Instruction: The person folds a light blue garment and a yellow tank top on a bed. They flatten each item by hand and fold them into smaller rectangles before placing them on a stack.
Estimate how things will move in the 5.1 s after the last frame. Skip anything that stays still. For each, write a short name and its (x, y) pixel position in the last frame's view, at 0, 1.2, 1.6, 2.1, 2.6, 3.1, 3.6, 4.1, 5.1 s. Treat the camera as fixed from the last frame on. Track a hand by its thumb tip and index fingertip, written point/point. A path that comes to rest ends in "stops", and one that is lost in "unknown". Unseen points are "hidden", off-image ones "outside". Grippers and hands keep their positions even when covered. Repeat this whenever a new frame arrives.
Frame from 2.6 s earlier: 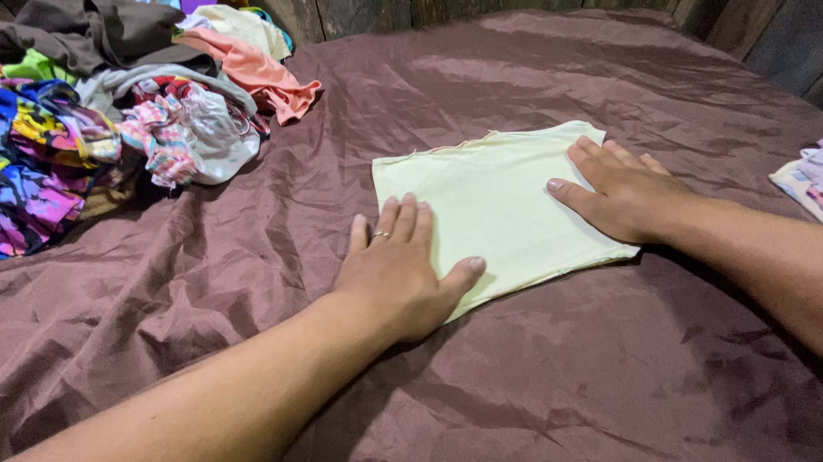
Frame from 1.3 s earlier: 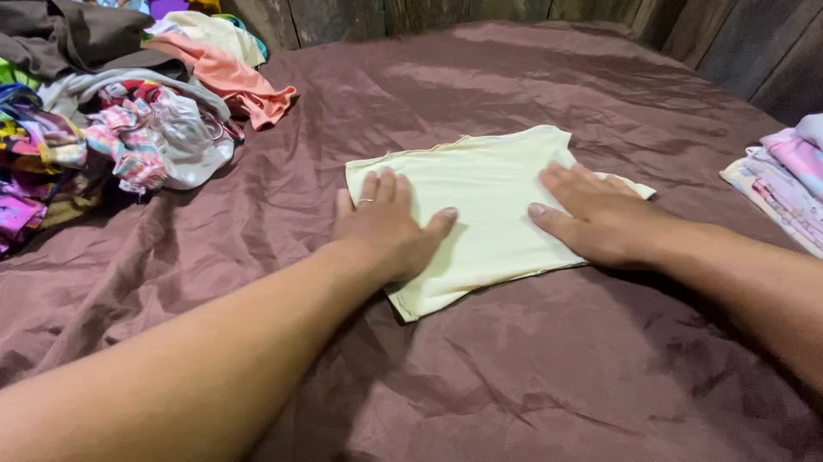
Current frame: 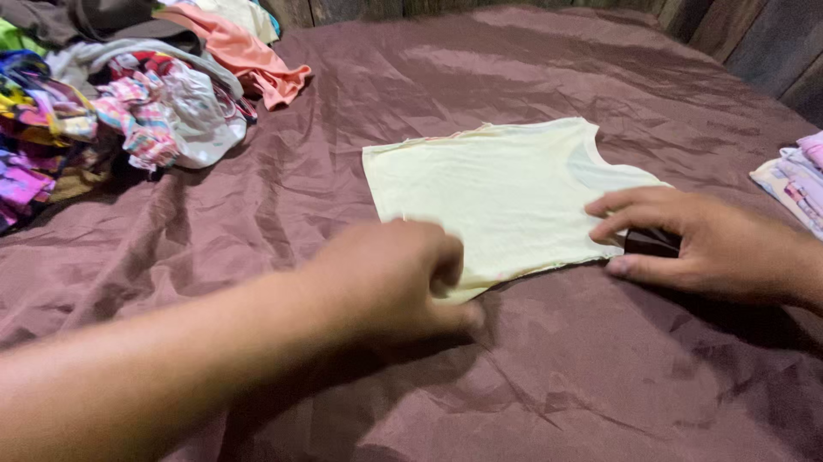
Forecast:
pale yellow tank top: (499, 201) (495, 181) (496, 182) (502, 180) (502, 180) (500, 176) (486, 183) (489, 186) (518, 183)
left hand: (472, 313)/(440, 275) (403, 203)/(393, 202) (426, 192)/(415, 173) (474, 250)/(444, 188) (477, 251)/(445, 189) (516, 245)/(474, 180) (431, 188)/(407, 163) (389, 138)/(381, 135) (439, 185)/(436, 176)
right hand: (615, 266)/(598, 238) (551, 181)/(554, 168) (592, 157)/(587, 143) (645, 194)/(646, 186) (651, 201)/(656, 199) (528, 198)/(514, 164) (508, 176)/(509, 156) (494, 132)/(490, 127) (574, 130)/(552, 107)

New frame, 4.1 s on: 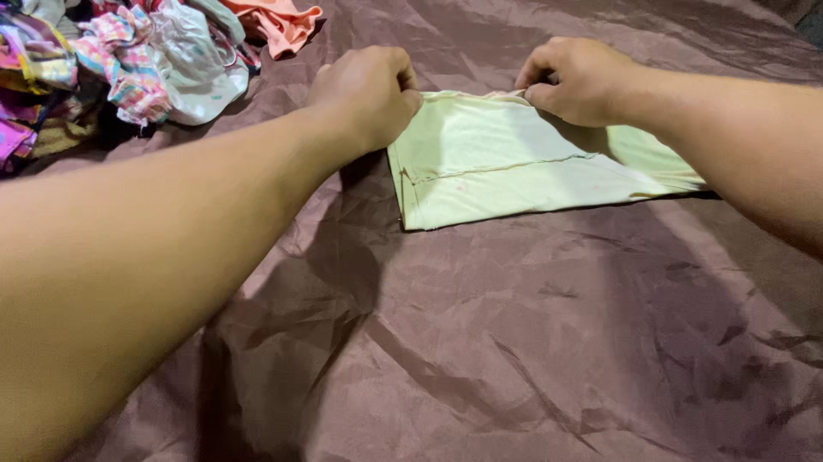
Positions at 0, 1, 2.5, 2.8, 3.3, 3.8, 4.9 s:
pale yellow tank top: (521, 160) (557, 161) (579, 165) (568, 163) (573, 164) (559, 159) (558, 160)
left hand: (412, 100)/(402, 95) (470, 161)/(466, 149) (597, 142)/(597, 123) (637, 179)/(616, 171) (642, 181)/(617, 171) (625, 177)/(618, 164) (640, 165)/(627, 145)
right hand: (534, 97)/(528, 91) (631, 99)/(607, 70) (749, 214)/(727, 172) (771, 174)/(759, 174) (765, 124)/(739, 142) (651, 99)/(651, 102) (739, 147)/(719, 134)

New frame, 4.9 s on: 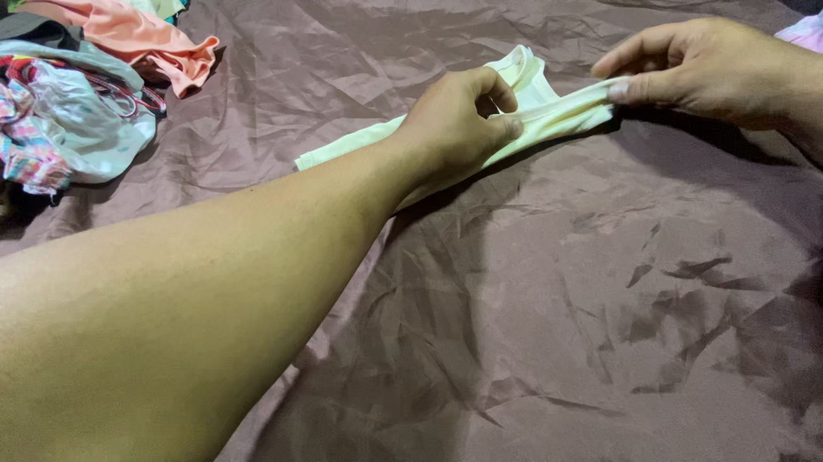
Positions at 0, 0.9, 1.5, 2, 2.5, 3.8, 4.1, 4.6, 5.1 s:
pale yellow tank top: (460, 139) (457, 140) (430, 145) (426, 154) (422, 151) (432, 154) (426, 159) stops
left hand: (517, 129)/(506, 112) (487, 129)/(464, 111) (357, 185)/(342, 174) (329, 196)/(313, 196) (339, 207)/(323, 194) (334, 218)/(304, 177) (330, 224)/(311, 191) (324, 212)/(307, 191) (305, 179)/(305, 176)
right hand: (615, 90)/(602, 80) (598, 117)/(613, 101) (470, 132)/(456, 106) (475, 132)/(474, 113) (485, 134)/(483, 110) (504, 128)/(507, 121) (493, 131)/(506, 132) (484, 144)/(490, 136) (460, 134)/(464, 128)

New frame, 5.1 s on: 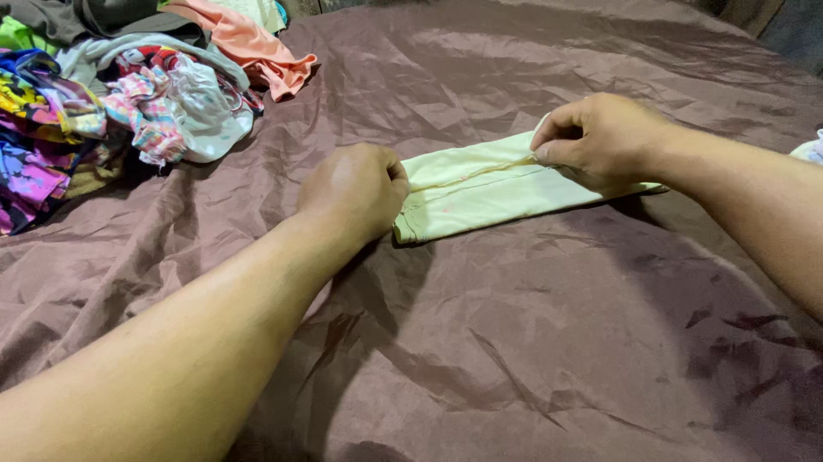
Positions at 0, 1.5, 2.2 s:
left hand: (399, 180)/(397, 178) (470, 194)/(458, 183) (465, 190)/(457, 190)
right hand: (541, 162)/(542, 158) (501, 173)/(493, 135) (564, 161)/(553, 160)

